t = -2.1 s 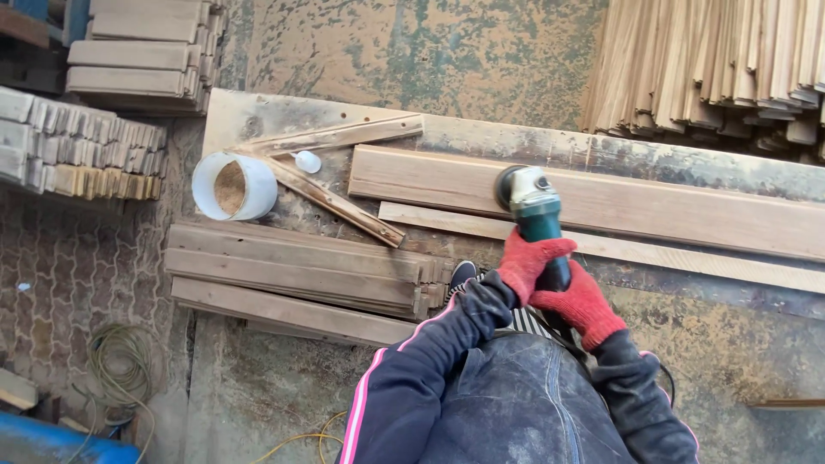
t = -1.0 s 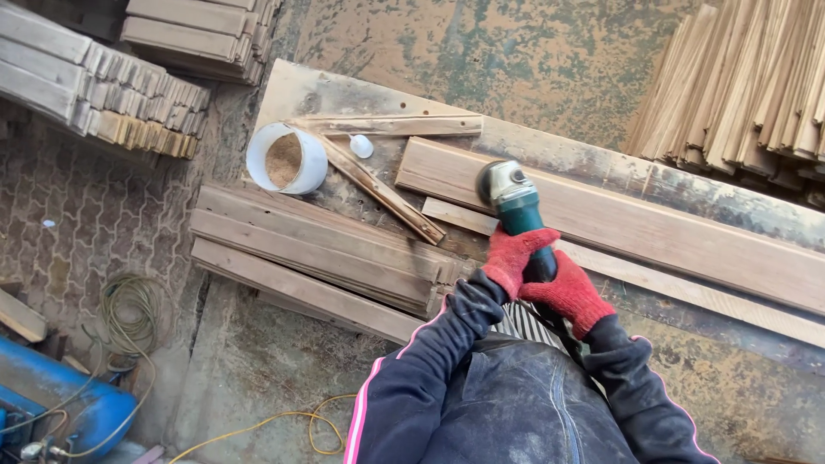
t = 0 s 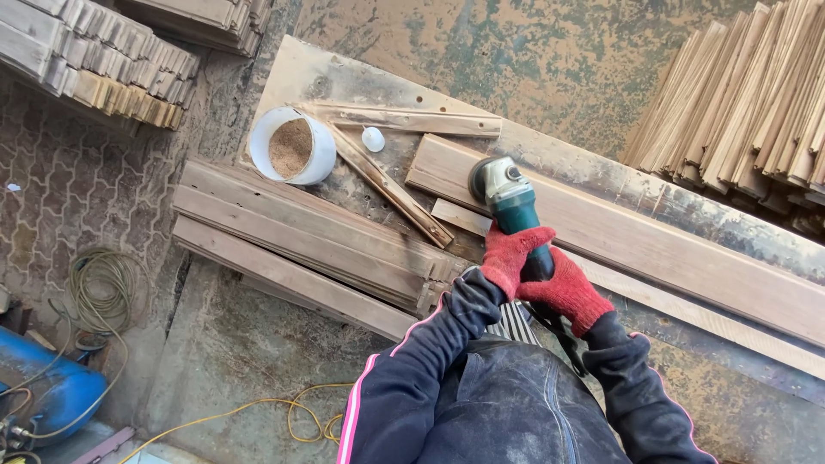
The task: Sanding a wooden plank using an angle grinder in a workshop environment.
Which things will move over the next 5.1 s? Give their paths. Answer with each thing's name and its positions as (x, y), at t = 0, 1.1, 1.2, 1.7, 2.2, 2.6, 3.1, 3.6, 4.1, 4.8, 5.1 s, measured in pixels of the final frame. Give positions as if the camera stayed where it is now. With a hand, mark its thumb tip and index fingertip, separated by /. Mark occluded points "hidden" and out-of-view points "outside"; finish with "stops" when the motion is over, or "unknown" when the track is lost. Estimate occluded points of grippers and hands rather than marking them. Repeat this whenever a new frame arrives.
teal and silver angle grinder: (516, 213) (479, 201) (474, 200) (459, 190) (459, 205) (568, 248) (668, 304) (546, 229) (548, 224) (532, 230) (544, 228)
left hand: (546, 229)/(520, 217) (512, 216)/(487, 205) (505, 215)/(483, 206) (494, 202)/(469, 195) (490, 215)/(464, 210) (608, 278)/(576, 255) (701, 342)/(670, 309) (588, 255)/(555, 237) (584, 252)/(554, 233) (565, 253)/(538, 237) (580, 256)/(550, 237)
right hand: (503, 297)/(528, 271) (475, 280)/(499, 251) (473, 280)/(497, 251) (462, 270)/(483, 241) (465, 282)/(484, 248) (542, 333)/(570, 304) (627, 373)/(644, 351) (532, 316)/(556, 285) (526, 312)/(553, 286) (516, 313)/(542, 288) (520, 315)/(547, 289)

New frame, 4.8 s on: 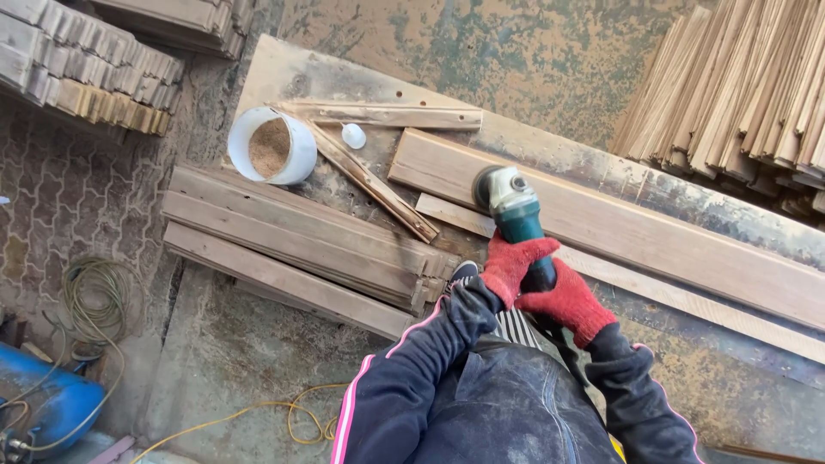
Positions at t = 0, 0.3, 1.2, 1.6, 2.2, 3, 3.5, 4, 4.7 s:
teal and silver angle grinder: (517, 222) (528, 219) (487, 205) (502, 210) (502, 217) (564, 244) (531, 223) (529, 221) (573, 231)
left hand: (551, 243)/(524, 228) (565, 245)/(535, 228) (526, 223)/(498, 212) (535, 229)/(508, 214) (539, 237)/(515, 221) (600, 272)/(569, 249) (571, 250)/(541, 233) (573, 245)/(544, 229) (614, 257)/(579, 240)
right hand: (505, 306)/(530, 279) (509, 308)/(536, 280) (483, 289)/(504, 253) (487, 294)/(510, 260) (492, 304)/(514, 269) (536, 328)/(561, 298) (521, 309)/(542, 277) (525, 307)/(546, 276) (563, 324)/(581, 288)

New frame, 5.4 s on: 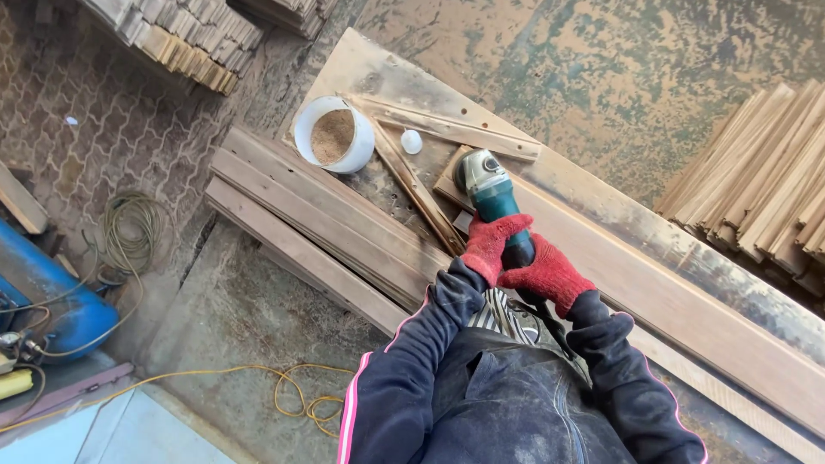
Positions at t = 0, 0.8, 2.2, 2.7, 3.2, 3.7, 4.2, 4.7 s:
teal and silver angle grinder: (494, 201) (483, 200) (477, 199) (515, 227) (481, 204) (481, 203) (594, 291) (563, 272)
left hand: (533, 218)/(507, 208) (517, 213)/(494, 204) (513, 208)/(491, 202) (547, 242)/(521, 229) (518, 213)/(494, 206) (518, 216)/(494, 205) (621, 319)/(605, 299) (592, 293)/(569, 275)
right hand: (490, 288)/(512, 259) (489, 282)/(507, 252) (480, 283)/(501, 250) (510, 313)/(533, 282) (488, 291)/(508, 258) (483, 289)/(505, 258) (587, 378)/(597, 342) (551, 357)/(569, 326)

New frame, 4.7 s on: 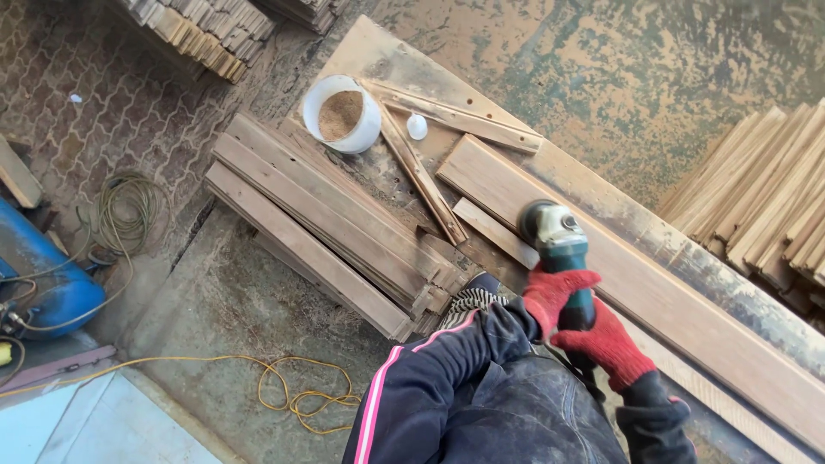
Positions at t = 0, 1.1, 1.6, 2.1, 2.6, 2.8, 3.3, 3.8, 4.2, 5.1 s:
teal and silver angle grinder: (563, 259) (600, 270) (538, 210) (504, 179) (678, 341) (709, 370) (619, 285) (596, 265) (688, 325) (483, 164)
left hand: (591, 278)/(569, 263) (621, 290)/(603, 275) (569, 222)/(548, 216) (536, 193)/(517, 188) (705, 373)/(685, 349) (737, 409)/(706, 376) (648, 319)/(623, 294) (625, 294)/(602, 274) (717, 361)/(686, 331) (510, 179)/(492, 177)
right hand: (548, 341)/(566, 314) (581, 350)/(591, 319) (519, 290)/(544, 265) (489, 261)/(518, 239) (623, 399)/(639, 385) (631, 410)/(654, 411) (558, 346)/(589, 331) (555, 334)/(581, 312) (612, 366)/(638, 368) (462, 241)/(491, 222)

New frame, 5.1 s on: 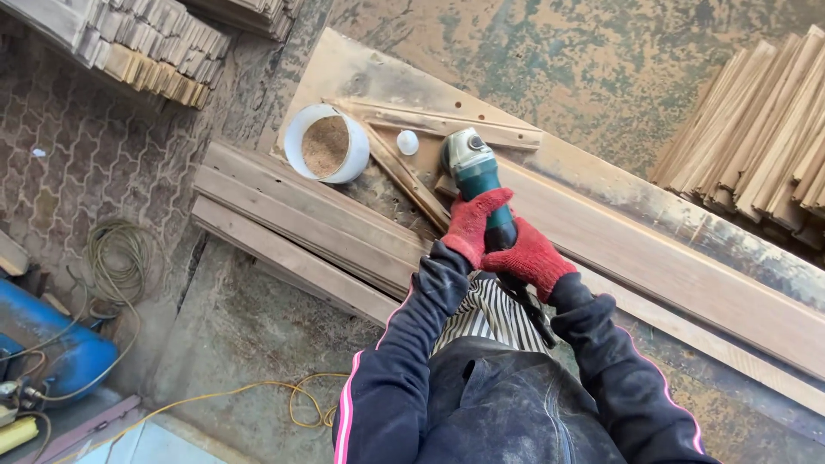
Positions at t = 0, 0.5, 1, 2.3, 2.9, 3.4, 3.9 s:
teal and silver angle grinder: (478, 182) (495, 195) (563, 224) (468, 184) (685, 311) (612, 280) (462, 196)
left hand: (510, 195)/(489, 191) (526, 207)/(505, 200) (601, 244)/(574, 230) (500, 194)/(478, 190) (726, 348)/(687, 315) (655, 312)/(622, 286) (501, 209)/(477, 202)
right hand: (470, 268)/(496, 239) (480, 279)/(504, 252) (533, 310)/(557, 279) (466, 271)/(490, 241) (620, 378)/(647, 365) (565, 361)/(593, 335) (459, 286)/(482, 252)

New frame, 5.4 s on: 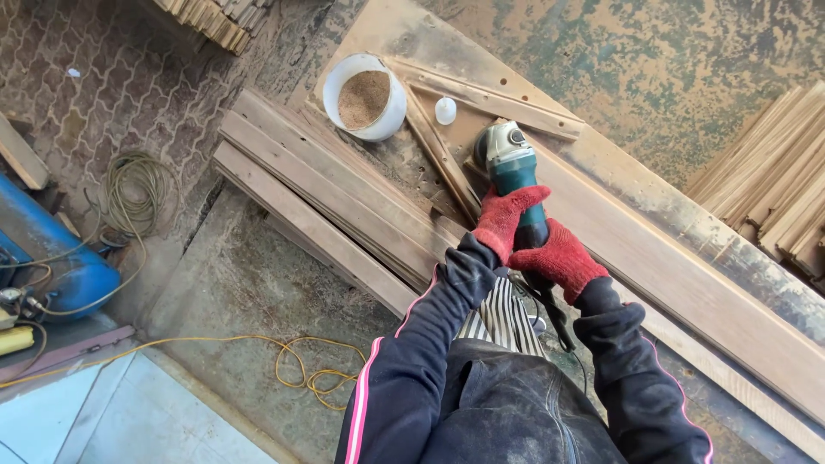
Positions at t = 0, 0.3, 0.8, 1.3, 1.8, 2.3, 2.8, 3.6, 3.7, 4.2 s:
teal and silver angle grinder: (514, 178) (579, 236) (705, 337) (574, 236) (511, 178) (508, 175) (507, 178) (679, 323) (704, 348) (637, 272)
left hand: (549, 191)/(525, 186) (612, 258)/(585, 243) (738, 376)/(707, 344) (607, 257)/(579, 240) (542, 191)/(518, 184) (542, 187)/(515, 181) (549, 187)/(518, 180) (714, 360)/(686, 328) (738, 389)/(709, 353) (675, 304)/(641, 278)
right hand: (497, 269)/(523, 246) (547, 325)/(573, 299) (645, 400)/(661, 382) (541, 321)/(568, 295) (491, 266)/(520, 244) (493, 262)/(522, 242) (497, 265)/(523, 242) (619, 389)/(640, 371) (640, 406)/(657, 389) (578, 337)/(609, 325)

